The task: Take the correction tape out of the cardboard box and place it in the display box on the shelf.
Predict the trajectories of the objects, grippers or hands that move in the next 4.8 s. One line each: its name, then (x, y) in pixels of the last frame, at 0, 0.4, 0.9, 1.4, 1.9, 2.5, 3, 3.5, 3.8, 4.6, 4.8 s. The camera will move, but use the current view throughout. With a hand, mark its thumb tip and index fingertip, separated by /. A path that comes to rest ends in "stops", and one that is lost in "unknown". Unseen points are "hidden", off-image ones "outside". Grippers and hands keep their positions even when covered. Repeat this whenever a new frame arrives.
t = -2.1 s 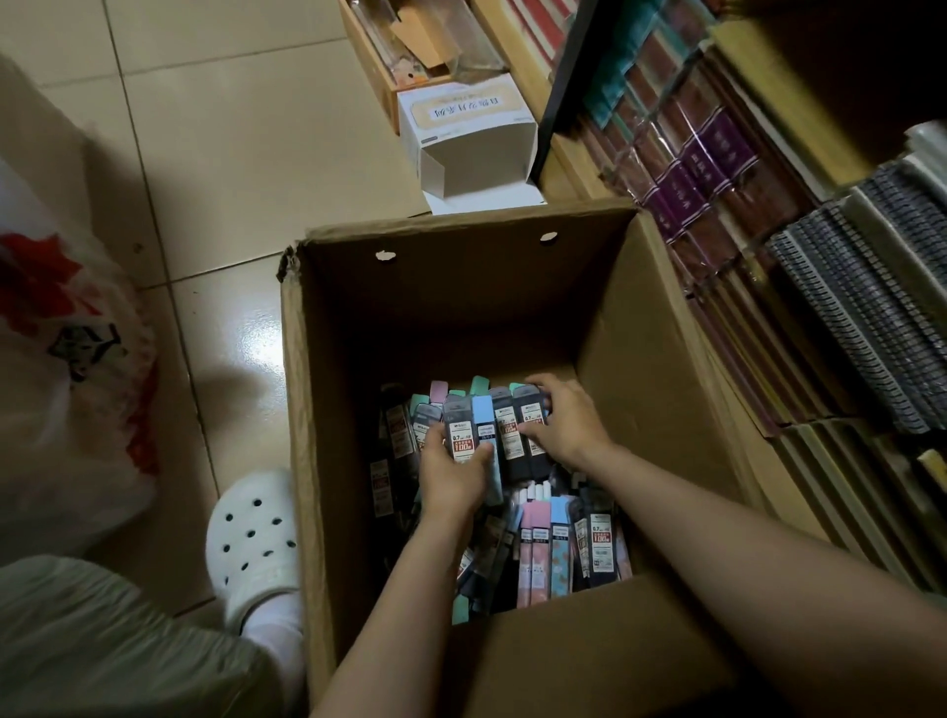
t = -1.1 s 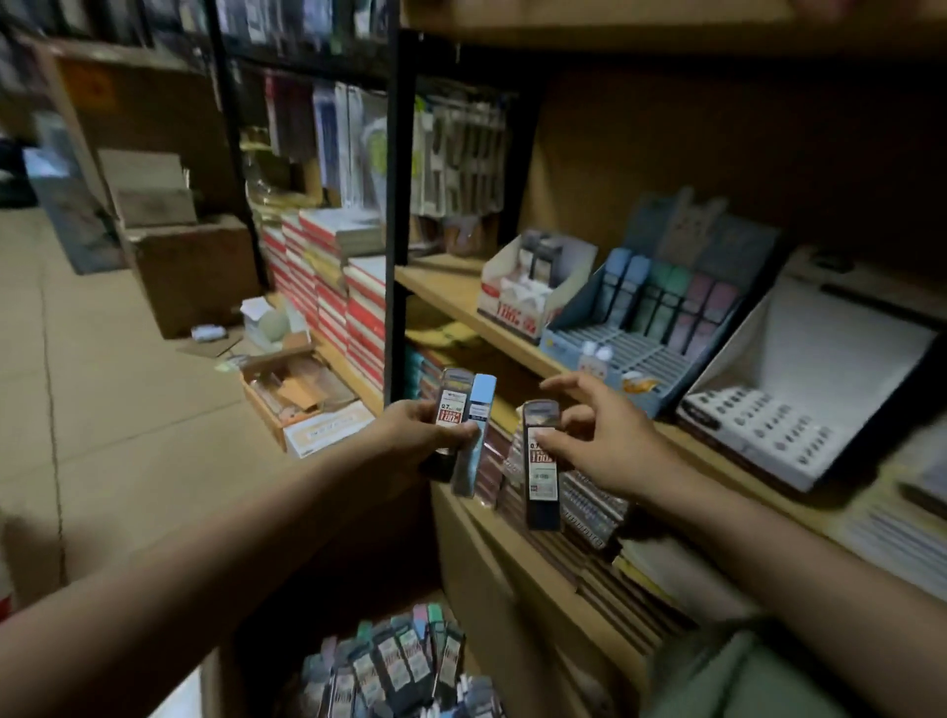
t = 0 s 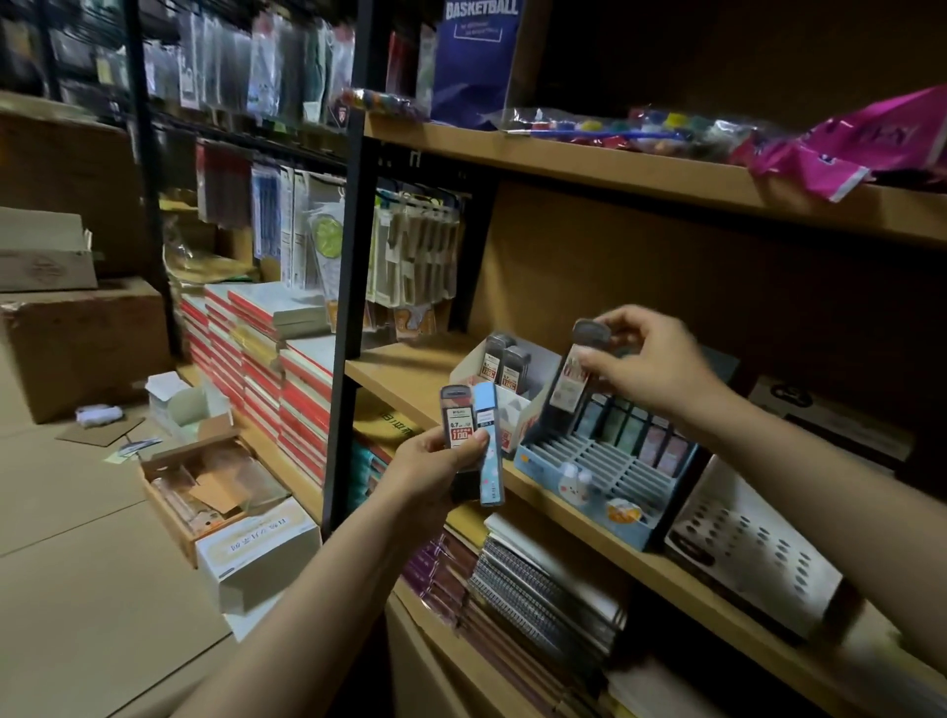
black case with white label: (573, 376) (521, 345) (516, 361) (511, 373) stops
blue slim case: (488, 441) (437, 424) (457, 432) (482, 441) (607, 406) (584, 396) (575, 397) (579, 388) stops
black case with white label: (460, 434) (408, 421) (429, 427) (456, 432) (507, 463) (505, 461) (509, 464) (522, 448) (563, 332) (542, 385) (543, 381)
left hand: (484, 441)/(489, 436) (435, 420)/(440, 416) (454, 425)/(457, 422) (479, 434)/(481, 428) (510, 451)/(531, 457) (505, 454)/(507, 449) (509, 458)/(511, 451) (522, 437)/(533, 430) (524, 440)/(503, 386) (526, 453)/(521, 394) (526, 463)/(522, 396)
right hand: (575, 355)/(583, 334) (527, 319)/(535, 308) (516, 351)/(528, 335) (525, 363)/(525, 354) (610, 387)/(631, 356) (587, 381)/(597, 364) (575, 390)/(584, 374) (520, 424)/(518, 393) (573, 312)/(586, 295) (541, 362)/(546, 357) (543, 358)/(549, 353)

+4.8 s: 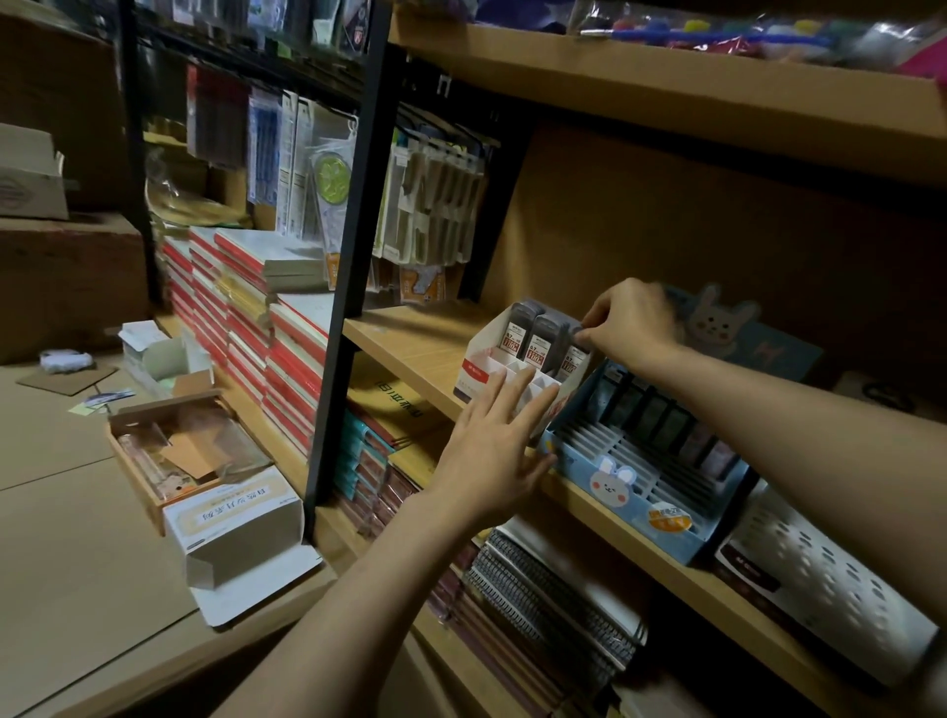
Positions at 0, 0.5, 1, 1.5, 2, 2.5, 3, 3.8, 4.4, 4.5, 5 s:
black case with white label: hidden hidden hidden outside outside outside outside (348, 714) (541, 557) (554, 540) (589, 457)
green slim case: hidden hidden hidden outside outside outside outside (388, 707) (644, 586) (673, 564) (729, 393)
left hand: (554, 452)/(555, 373) (530, 495)/(532, 448) outside outside outside outside outside (352, 716)/(341, 672) (551, 565)/(553, 521) (562, 547)/(564, 502) (598, 458)/(590, 415)
right hand: (576, 333)/(584, 327) (575, 426)/(566, 408) outside outside outside outside outside (372, 715)/(395, 622) (635, 554)/(683, 510) (667, 531)/(721, 493) (730, 371)/(764, 340)

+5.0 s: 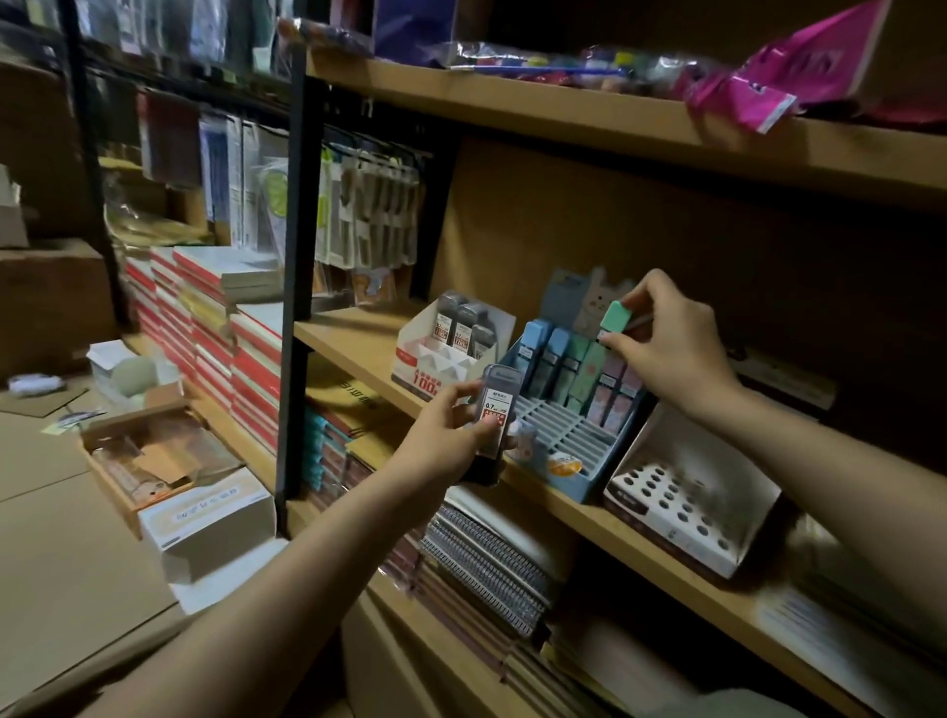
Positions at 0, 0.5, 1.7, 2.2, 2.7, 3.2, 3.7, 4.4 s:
black case with white label: (493, 419) (472, 413) (488, 345) (484, 342) (478, 340) hidden hidden hidden
black case with white label: hidden hidden (404, 392) (415, 380) (504, 292) (493, 323) (487, 341) (478, 341)
green slim case: (598, 355) (566, 367) hidden hidden (556, 368) stops
left hand: (493, 417)/(491, 384) (472, 411)/(469, 378) (404, 393)/(409, 366) (414, 383)/(419, 357) (458, 395)/(441, 345) (467, 407)/(456, 344) (467, 419)/(456, 348) (444, 453)/(446, 436)
right hand: (599, 338)/(621, 310) (567, 358)/(578, 333) (488, 316)/(493, 312) (446, 313)/(451, 309) (514, 271)/(525, 257) (494, 306)/(503, 293) (492, 327)/(499, 309) (458, 409)/(455, 403)

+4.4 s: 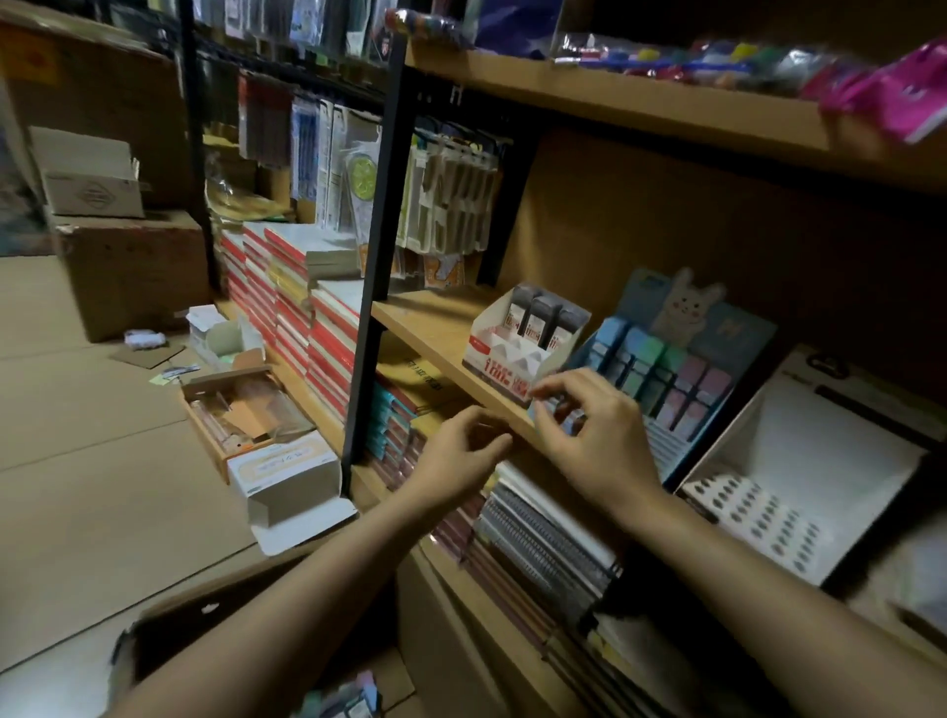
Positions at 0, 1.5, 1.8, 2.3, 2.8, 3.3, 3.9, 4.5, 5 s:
black case with white label: hidden outside outside outside outside outside outside (427, 516) (534, 439)
blue slim case: hidden hidden outside outside outside outside outside (456, 511) (558, 437)
blue slim case: hidden hidden hidden hidden hidden hidden (383, 699) (508, 528) (684, 445)
left hand: (514, 441)/(516, 425) outside outside outside outside outside outside (453, 523)/(446, 497) (564, 442)/(562, 427)
right hand: (534, 402)/(531, 396) outside outside outside outside outside/(360, 676) (385, 671)/(383, 653) (515, 486)/(525, 465) (693, 407)/(716, 384)

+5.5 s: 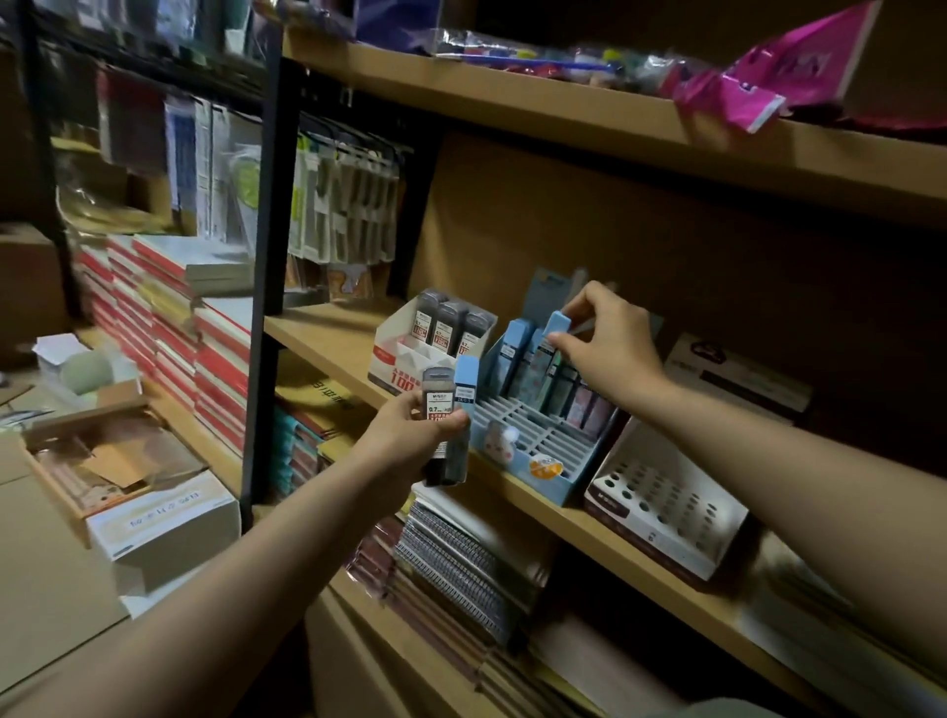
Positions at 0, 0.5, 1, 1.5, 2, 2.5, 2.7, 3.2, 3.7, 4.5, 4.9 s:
black case with white label: (438, 420) (430, 417) (443, 417) (426, 418) (418, 411) (435, 414) (439, 419) (439, 403) (484, 296) (465, 326) (463, 345)
blue slim case: (462, 415) (454, 413) (466, 413) (522, 361) (505, 354) (500, 358) (498, 362) (496, 358) stops
blue slim case: (542, 360) (520, 365) hidden hidden hidden hidden hidden hidden (521, 362) stops
left hand: (466, 416)/(462, 401) (456, 413)/(451, 399) (469, 415)/(466, 401) (432, 404)/(438, 389) (424, 396)/(425, 379) (442, 404)/(442, 384) (443, 409)/(438, 393) (447, 388)/(445, 370) (458, 388)/(444, 325) (448, 405)/(450, 351) (442, 408)/(449, 351)
right hand: (547, 333)/(563, 318) (525, 349)/(539, 336) (489, 355)/(497, 330) (535, 338)/(552, 311) (507, 335)/(519, 315) (502, 343)/(515, 323) (501, 348)/(513, 331) (450, 355)/(458, 329) (504, 265)/(511, 248) (473, 300)/(476, 289) (469, 312)/(475, 306)

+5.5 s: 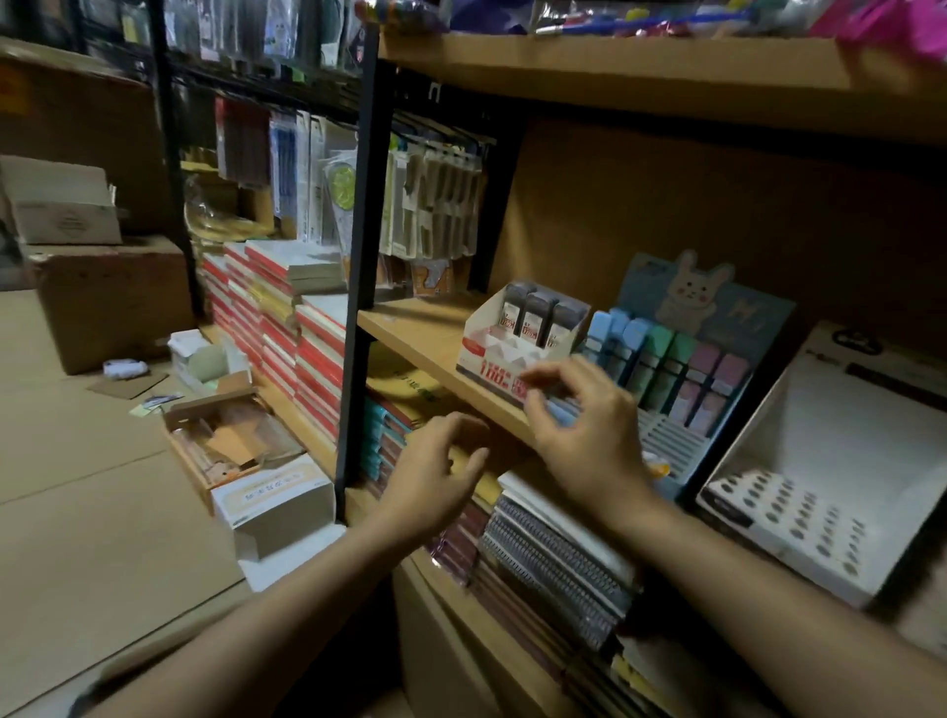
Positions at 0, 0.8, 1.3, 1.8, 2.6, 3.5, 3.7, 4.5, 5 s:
black case with white label: hidden outside outside outside outside outside outside (476, 510) (550, 406)
pink slim case: hidden outside outside outside outside outside outside (507, 546) (582, 427)
blue slim case: hidden outside outside outside outside outside outside (566, 550) (721, 360)
left hand: (490, 453)/(492, 426) outside outside outside outside outside outside (502, 527)/(487, 495) (585, 412)/(578, 395)
right hand: (531, 389)/(520, 379) outside outside outside outside outside outside (561, 511)/(581, 468) (718, 343)/(756, 303)

